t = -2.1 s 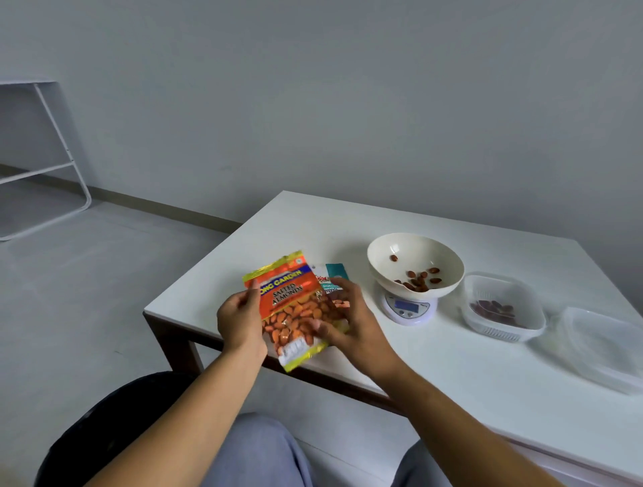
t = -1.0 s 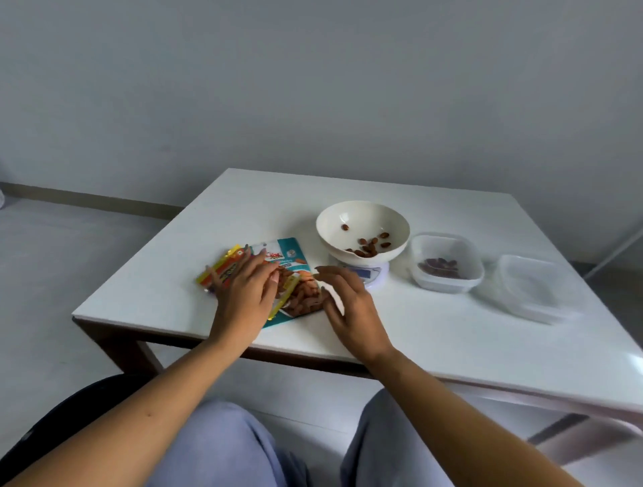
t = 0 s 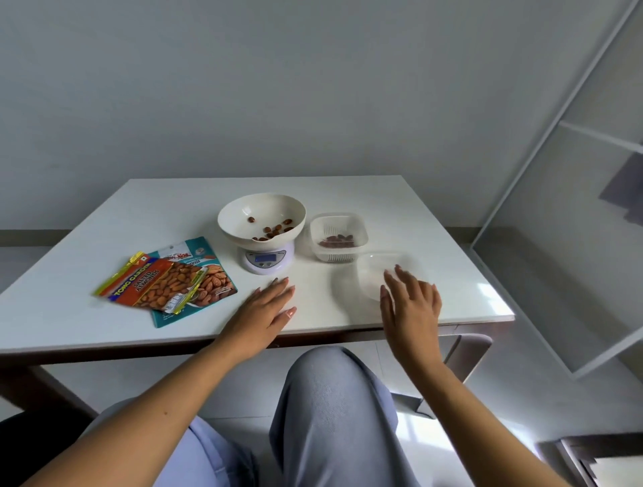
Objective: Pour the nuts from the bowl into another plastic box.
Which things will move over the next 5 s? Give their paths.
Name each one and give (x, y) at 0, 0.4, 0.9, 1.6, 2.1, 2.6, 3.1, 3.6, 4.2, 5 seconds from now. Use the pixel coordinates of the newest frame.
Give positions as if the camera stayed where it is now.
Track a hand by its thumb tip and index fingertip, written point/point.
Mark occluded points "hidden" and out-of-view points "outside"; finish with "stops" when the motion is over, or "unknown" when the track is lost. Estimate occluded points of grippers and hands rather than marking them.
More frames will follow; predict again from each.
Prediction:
white bowl with spout: (261, 221) (261, 221) (261, 221) (261, 221) (261, 221) (258, 216) (273, 222) (279, 241) (269, 213) (262, 220)
clear plastic box with flip lid: (387, 276) (285, 287) (280, 293) (275, 289) (262, 283) (255, 279) (258, 285) (262, 289) (254, 280) (259, 283)
loose almonds: (273, 230) (273, 230) (273, 230) (273, 230) (273, 230) (266, 236) (273, 255) (276, 299) stops
left hand: (296, 309)/(294, 285) (289, 314)/(260, 263) (295, 333)/(292, 256) (286, 298)/(261, 236) (213, 267)/(187, 237) (215, 270)/(189, 238) (204, 264)/(182, 241) (205, 268)/(186, 244) (203, 267)/(181, 240) (239, 279)/(207, 239)
right hand: (386, 291)/(387, 277) (313, 289)/(308, 276) (317, 276)/(318, 293) (318, 277)/(320, 297) (305, 214)/(306, 230) (297, 228)/(303, 220) (317, 241)/(318, 222) (315, 238)/(317, 223) (309, 214)/(312, 210) (305, 223)/(309, 217)

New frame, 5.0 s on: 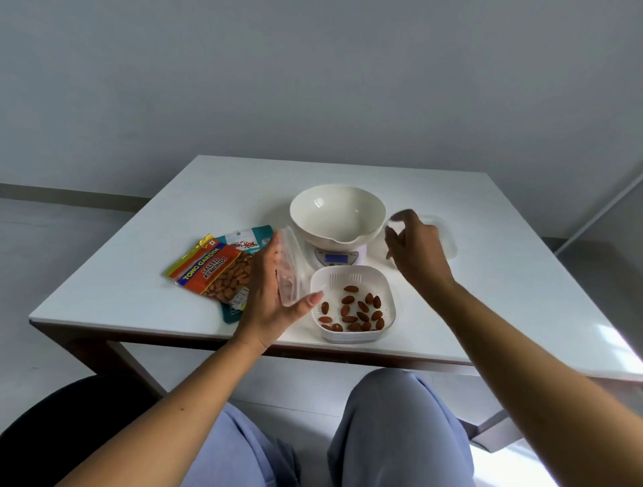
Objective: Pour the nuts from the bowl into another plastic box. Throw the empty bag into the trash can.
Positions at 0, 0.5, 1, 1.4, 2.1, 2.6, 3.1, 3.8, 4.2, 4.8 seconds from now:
orange almond bag: (215, 271) (215, 271) (215, 271) (215, 271) (215, 271) (215, 271) (215, 271) (215, 271) (231, 270) (186, 285)
teal pecan bag: (252, 271) (252, 271) (252, 271) (252, 271) (252, 271) (252, 271) (252, 271) (252, 271) (252, 271) (218, 284)
clear plastic box with flip lid: (352, 303) (360, 303) (363, 306) (366, 305) (490, 309) (505, 264) (502, 258) stops
loose almonds: (354, 312) (365, 306) (371, 308) (370, 310) (496, 316) (511, 268) (505, 262) (501, 258) stops
left hand: (321, 289)/(283, 235) (382, 338)/(362, 258) (393, 342)/(377, 259) (393, 349)/(368, 263) (450, 311)/(430, 257) (428, 281)/(414, 249) (426, 283)/(414, 249) (321, 249)/(302, 217) (212, 275)/(185, 275) (190, 297)/(179, 291)
right hand: (390, 227)/(394, 219) (402, 289)/(403, 313) (401, 288)/(404, 315) (406, 289)/(410, 316) (540, 298)/(537, 309) (552, 254)/(548, 266) (542, 247)/(545, 258) (370, 230)/(377, 214) (261, 279)/(272, 256) (217, 301)/(223, 275)

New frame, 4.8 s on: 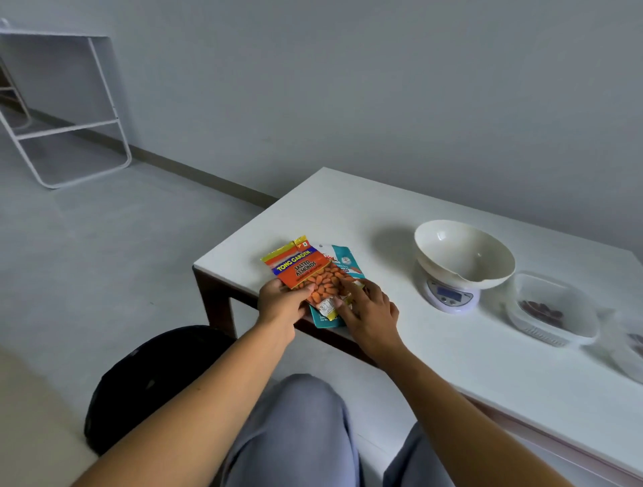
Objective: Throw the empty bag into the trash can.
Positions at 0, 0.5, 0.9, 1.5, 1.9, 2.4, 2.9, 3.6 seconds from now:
orange almond bag: (307, 276) (155, 342) hidden hidden hidden hidden hidden hidden
teal pecan bag: (335, 284) (187, 343) hidden hidden hidden hidden hidden hidden
left hand: (314, 288)/(307, 280) (146, 367)/(147, 359) (137, 430)/(148, 438) (246, 310)/(254, 303) (407, 306)/(392, 284) (414, 307)/(399, 278) (409, 305)/(399, 277) (409, 311)/(393, 283)
right hand: (337, 298)/(343, 278) (203, 345)/(209, 327) (195, 387)/(209, 395) (322, 309)/(317, 311) (452, 334)/(460, 306) (448, 328)/(454, 300) (453, 333)/(461, 309) (450, 329)/(478, 311)

